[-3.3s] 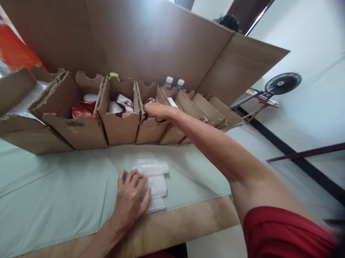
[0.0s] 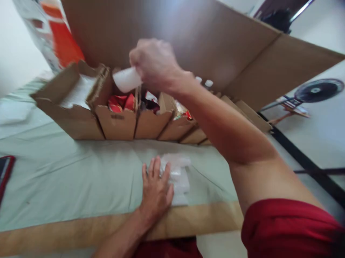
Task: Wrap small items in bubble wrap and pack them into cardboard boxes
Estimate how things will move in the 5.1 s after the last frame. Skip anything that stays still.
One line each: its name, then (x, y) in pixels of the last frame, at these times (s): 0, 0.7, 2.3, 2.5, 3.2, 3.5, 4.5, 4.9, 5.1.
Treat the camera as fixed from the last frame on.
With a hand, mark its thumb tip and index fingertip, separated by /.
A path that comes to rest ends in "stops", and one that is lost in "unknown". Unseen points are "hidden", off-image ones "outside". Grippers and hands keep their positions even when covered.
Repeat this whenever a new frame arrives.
stack of bubble wrap pieces: (177, 179) (170, 184) (169, 177) (170, 177) (106, 183) outside (33, 118) (34, 114) (34, 114)
large bubble wrap sheet: (80, 92) (80, 92) (153, 231) (162, 214) (65, 211) outside (15, 130) (20, 130) (22, 130)
left hand: (167, 183)/(169, 165) (163, 182)/(166, 167) (172, 235)/(154, 228) (185, 223)/(166, 216) (95, 231)/(90, 205) outside (28, 119)/(15, 109) (34, 118)/(22, 112) unknown
right hand: (142, 64)/(137, 67) (169, 193)/(166, 167) (169, 174)/(166, 150) (172, 174)/(169, 151) (110, 212)/(113, 173) outside (26, 171)/(28, 162) (126, 199)/(120, 194) (157, 199)/(151, 192)

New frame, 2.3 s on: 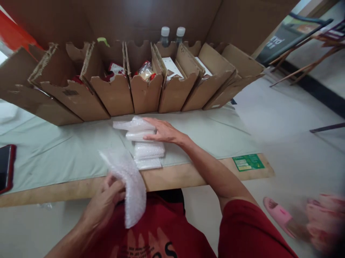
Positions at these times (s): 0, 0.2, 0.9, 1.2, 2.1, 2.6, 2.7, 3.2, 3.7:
stack of bubble wrap pieces: (144, 142) (144, 141) (51, 142) outside (11, 111) (7, 110) stops
large bubble wrap sheet: (128, 183) (136, 170) (45, 169) outside (17, 124) (19, 123) stops
cardboard box with red and pink snack packets: (240, 75) (240, 75) (240, 75) (240, 75) (240, 75) (240, 75) (240, 75) (240, 75) (236, 83)
left hand: (129, 179)/(121, 178) (139, 169)/(132, 169) (50, 172)/(53, 159) outside (15, 111)/(6, 106) (19, 110)/(10, 106) unknown
right hand: (142, 139)/(140, 119) (144, 138)/(142, 119) (64, 161)/(68, 136) outside (17, 146)/(18, 140) (93, 158)/(89, 155) (121, 156)/(117, 151) (204, 128)/(201, 123) (251, 87)/(242, 89)

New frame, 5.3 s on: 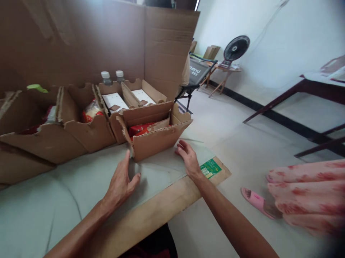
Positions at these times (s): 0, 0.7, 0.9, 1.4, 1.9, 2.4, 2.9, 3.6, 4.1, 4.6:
cardboard box with red and pink snack packets: (155, 131) (164, 123) stops
right hand: (178, 145)/(176, 139) outside outside outside outside outside outside outside unknown

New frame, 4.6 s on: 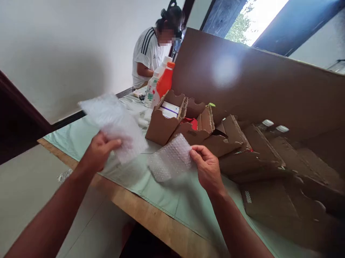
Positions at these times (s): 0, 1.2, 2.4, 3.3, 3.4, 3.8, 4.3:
large bubble wrap sheet: (114, 125) (165, 150) stops
small bubble wrap sheet: (171, 159) (209, 199) (207, 212) (220, 216) (214, 212) (214, 215) (223, 222)
left hand: (125, 136)/(124, 135) (196, 185)/(191, 170) (189, 190)/(191, 181) (213, 225)/(216, 204) (207, 224)/(209, 202) (193, 202)/(191, 188) (194, 195)/(204, 183)
right hand: (190, 150)/(189, 150) (217, 224)/(211, 215) (232, 222)/(225, 210) (214, 224)/(206, 210) (214, 229)/(207, 212) (244, 233)/(237, 215) outside/(259, 234)

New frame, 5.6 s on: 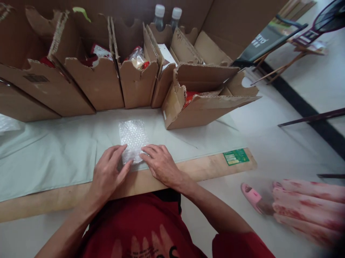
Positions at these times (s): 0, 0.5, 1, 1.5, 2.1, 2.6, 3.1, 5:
small bubble wrap sheet: (134, 141) (133, 140) (133, 146) (136, 141) (167, 161) outside (288, 35) (166, 143)
cardboard box with red and pink snack packets: (206, 97) (206, 97) (206, 97) (206, 97) (206, 97) (206, 97) (212, 99) (186, 126)
left hand: (129, 158)/(127, 147) (126, 148)/(126, 140) (124, 151)/(127, 141) (128, 161)/(127, 154) (155, 167)/(156, 162) (195, 116)/(209, 94) (195, 114)/(208, 113) (152, 152)/(144, 143)
right hand: (148, 159)/(140, 157) (146, 154)/(141, 149) (143, 151)/(138, 145) (142, 143)/(138, 142) (162, 170)/(156, 152) (307, 96)/(302, 93) (258, 61)/(254, 69) (195, 142)/(200, 131)

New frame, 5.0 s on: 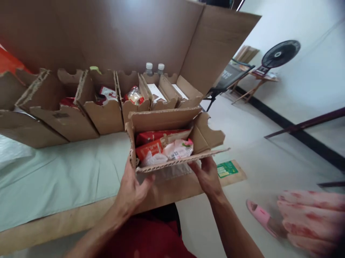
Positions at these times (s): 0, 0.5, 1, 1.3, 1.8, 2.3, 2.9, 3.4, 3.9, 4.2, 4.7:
cardboard box with red and pink snack packets: (171, 143) (166, 141) (210, 134) (214, 133) (208, 108) (203, 103) (202, 97) stops
cardboard box with white carton: (182, 92) (182, 92) (182, 92) (182, 92) (182, 92) (182, 92) (198, 117) (216, 145) (207, 145) (149, 131) (147, 129)
left hand: (148, 166)/(141, 159) (154, 167)/(146, 152) (202, 184)/(200, 158) (177, 172)/(182, 162) (170, 171)/(173, 162) (170, 170)/(174, 162) (168, 169)/(172, 160) (166, 163)/(163, 145) (181, 155)/(172, 137) (141, 153)/(126, 138) (129, 155)/(120, 144)
right hand: (181, 156)/(185, 147) (187, 151)/(188, 143) (223, 136)/(215, 129) (212, 157)/(211, 145) (209, 125)/(208, 119) (202, 119)/(199, 113) unknown

